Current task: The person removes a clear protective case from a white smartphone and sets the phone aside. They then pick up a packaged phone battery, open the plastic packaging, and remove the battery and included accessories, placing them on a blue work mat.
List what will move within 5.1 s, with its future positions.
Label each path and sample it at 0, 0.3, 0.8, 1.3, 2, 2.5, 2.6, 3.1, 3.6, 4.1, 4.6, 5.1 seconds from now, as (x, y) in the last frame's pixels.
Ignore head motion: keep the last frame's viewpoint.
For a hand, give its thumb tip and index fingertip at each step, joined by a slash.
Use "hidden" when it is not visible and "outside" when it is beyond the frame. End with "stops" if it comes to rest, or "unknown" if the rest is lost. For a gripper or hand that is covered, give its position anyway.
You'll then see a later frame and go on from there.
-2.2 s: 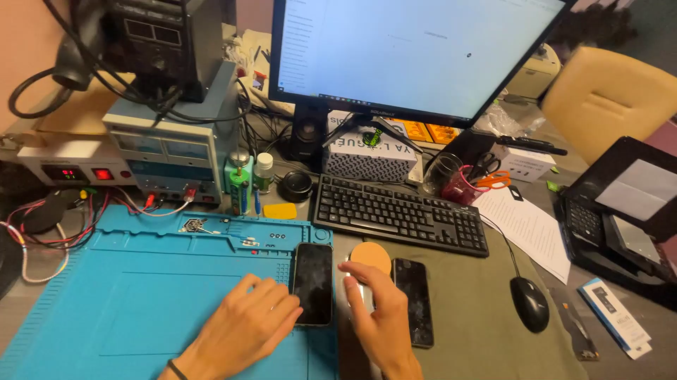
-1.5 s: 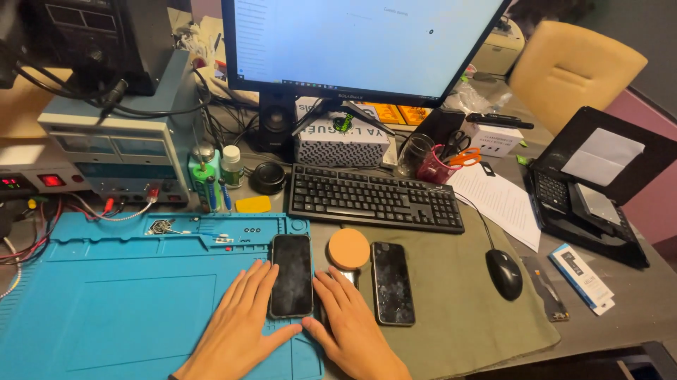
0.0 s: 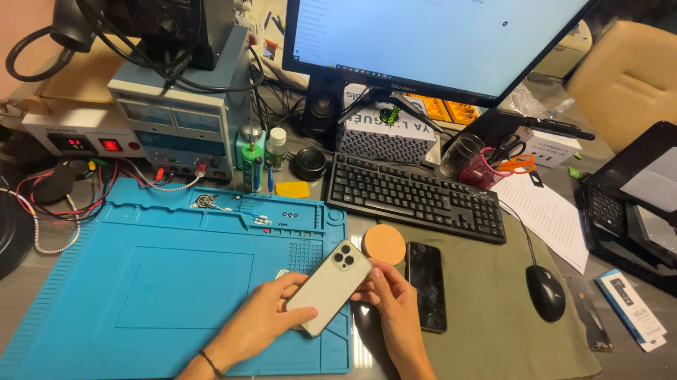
white smartphone: (329, 287) (330, 288) (317, 286) (316, 285) (314, 291) (312, 290) (313, 290) (315, 297) (314, 297) (365, 249) (400, 245) (372, 257)
clear phone case: (329, 287) (330, 288) (317, 286) (316, 285) (314, 290) (312, 288) (313, 288) (317, 294) (316, 293) (296, 283) (296, 218) (279, 217)
left hand: (318, 313)/(319, 285) (331, 292)/(330, 265) (338, 263)/(328, 247) (335, 262)/(325, 246) (323, 264)/(320, 252) (320, 256)/(306, 251) (321, 259)/(309, 252) (316, 275)/(309, 262) (315, 283)/(325, 266) (291, 245)/(297, 236) (262, 218)/(250, 212) (254, 231)/(245, 210)
right hand: (372, 269)/(359, 262) (365, 268)/(358, 257) (341, 256)/(344, 251) (339, 258)/(342, 248) (338, 276)/(340, 254) (334, 276)/(337, 252) (337, 276)/(339, 252) (356, 272)/(342, 262) (338, 279)/(332, 251) (385, 248)/(383, 235) (422, 242)/(416, 230) (393, 248)/(385, 240)

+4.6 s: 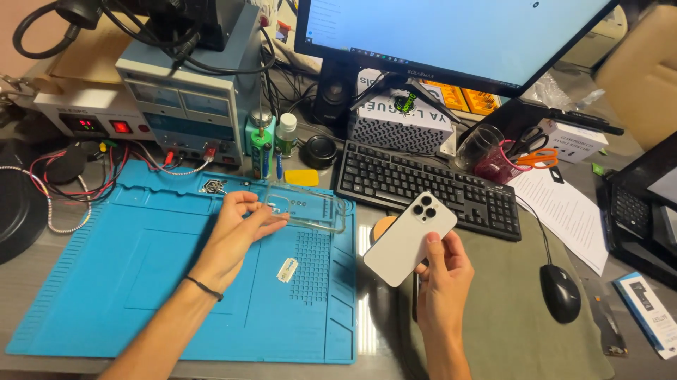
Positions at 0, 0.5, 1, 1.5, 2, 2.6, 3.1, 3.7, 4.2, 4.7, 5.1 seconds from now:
white smartphone: (409, 239) (380, 250) (382, 248) (415, 240) (407, 242) (301, 291) (297, 291) stops
clear phone case: (304, 207) (286, 205) stops
small razor blade: (287, 270) (287, 270) (287, 271) (318, 258) (343, 256) (343, 250) stops
left hand: (269, 206)/(257, 199) (260, 218)/(252, 198) (284, 288)/(291, 262) (326, 247)/(325, 249) (340, 243)/(340, 243) (291, 269)/(293, 257) (287, 269)/(289, 250) (288, 265)/(289, 243) stops
right hand: (432, 236)/(427, 223) (402, 241)/(394, 232) (405, 240)/(398, 231) (438, 232)/(432, 224) (429, 232)/(422, 226) (323, 275)/(309, 268) (317, 280)/(318, 252) stops

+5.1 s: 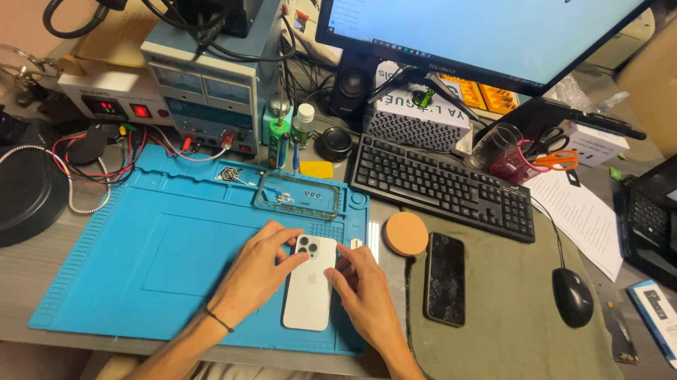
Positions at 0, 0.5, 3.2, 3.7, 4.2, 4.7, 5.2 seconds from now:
white and blue battery box: (655, 317) (655, 317) (643, 244) (370, 243) (315, 238) (312, 243) (308, 242)
right hand: (328, 269)/(333, 245) (331, 271)/(325, 255) (599, 270)/(653, 279) (376, 285)/(415, 255) (328, 276)/(353, 234) (327, 284)/(357, 247) (327, 286)/(355, 244)

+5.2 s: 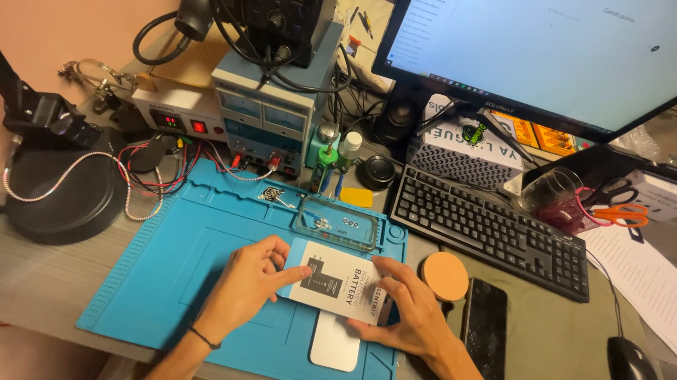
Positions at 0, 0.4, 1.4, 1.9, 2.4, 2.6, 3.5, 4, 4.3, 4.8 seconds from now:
white and blue battery box: (334, 281) (334, 285) (376, 288) (371, 290) (363, 277) (363, 277) (351, 275) (358, 280) (364, 272) (387, 245)
clear plastic tray with battery: hidden hidden hidden hidden hidden hidden hidden hidden (317, 264) (347, 225)
left hand: (310, 271)/(288, 268) (297, 267)/(285, 274) (324, 309)/(371, 310) (347, 305)/(349, 295) (325, 288)/(330, 280) (330, 290)/(331, 290) (309, 278)/(322, 280) (318, 277)/(328, 282) (306, 267)/(313, 271) (329, 313)/(330, 284)
right hand: (347, 324)/(380, 285) (339, 320)/(371, 294) (363, 291)/(400, 253) (362, 290)/(395, 254) (380, 273)/(389, 253) (380, 275)/(385, 248) (372, 290)/(382, 243) (381, 297)/(391, 244) (387, 297)/(399, 240) (401, 284)/(411, 234)

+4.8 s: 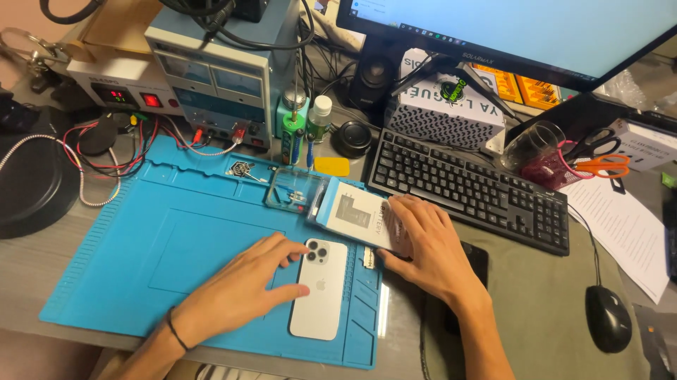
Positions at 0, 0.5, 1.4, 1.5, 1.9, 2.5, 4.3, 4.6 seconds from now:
white smartphone: (318, 289) (318, 289) (304, 285) (297, 278) (226, 259) (135, 210) outside (125, 8)
left hand: (305, 289)/(307, 260) (306, 338)/(305, 286) (315, 340)/(289, 272) (309, 328)/(275, 268) (227, 288)/(188, 245) (172, 246)/(86, 220) (151, 19)/outside (145, 20)/(88, 4)
right hand: (378, 254)/(387, 202) (345, 258)/(341, 241) (333, 259)/(334, 236) (326, 255)/(328, 231) (264, 253)/(269, 221) (248, 242)/(247, 231) unknown

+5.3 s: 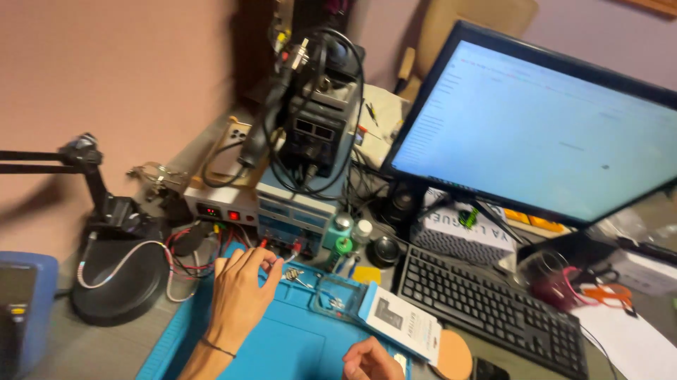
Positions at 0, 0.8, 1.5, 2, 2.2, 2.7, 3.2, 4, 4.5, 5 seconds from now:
white and blue battery box: (401, 322) (392, 323) (402, 342) (406, 346) (405, 346) (418, 345) (432, 352) (449, 334) (449, 346) (449, 346)
clear plastic tray with battery: hidden hidden (370, 335) (371, 336) (370, 336) (373, 333) (376, 338) (380, 345) (367, 360) (365, 370)
left hand: (280, 264)/(273, 269) (373, 345)/(386, 297) (377, 374)/(395, 309) (377, 374)/(391, 306) (378, 373)/(391, 308) (370, 363)/(386, 303) (362, 363)/(375, 315) (353, 364)/(374, 317) (338, 377)/(362, 334) outside/(359, 344)
right hand: (346, 360)/(347, 362) (409, 360)/(415, 327) (403, 377)/(418, 325) outside/(422, 328) outside/(424, 332) outside/(436, 334) outside/(444, 345) (450, 363)/(451, 332) outside/(392, 346) outside/(382, 346)

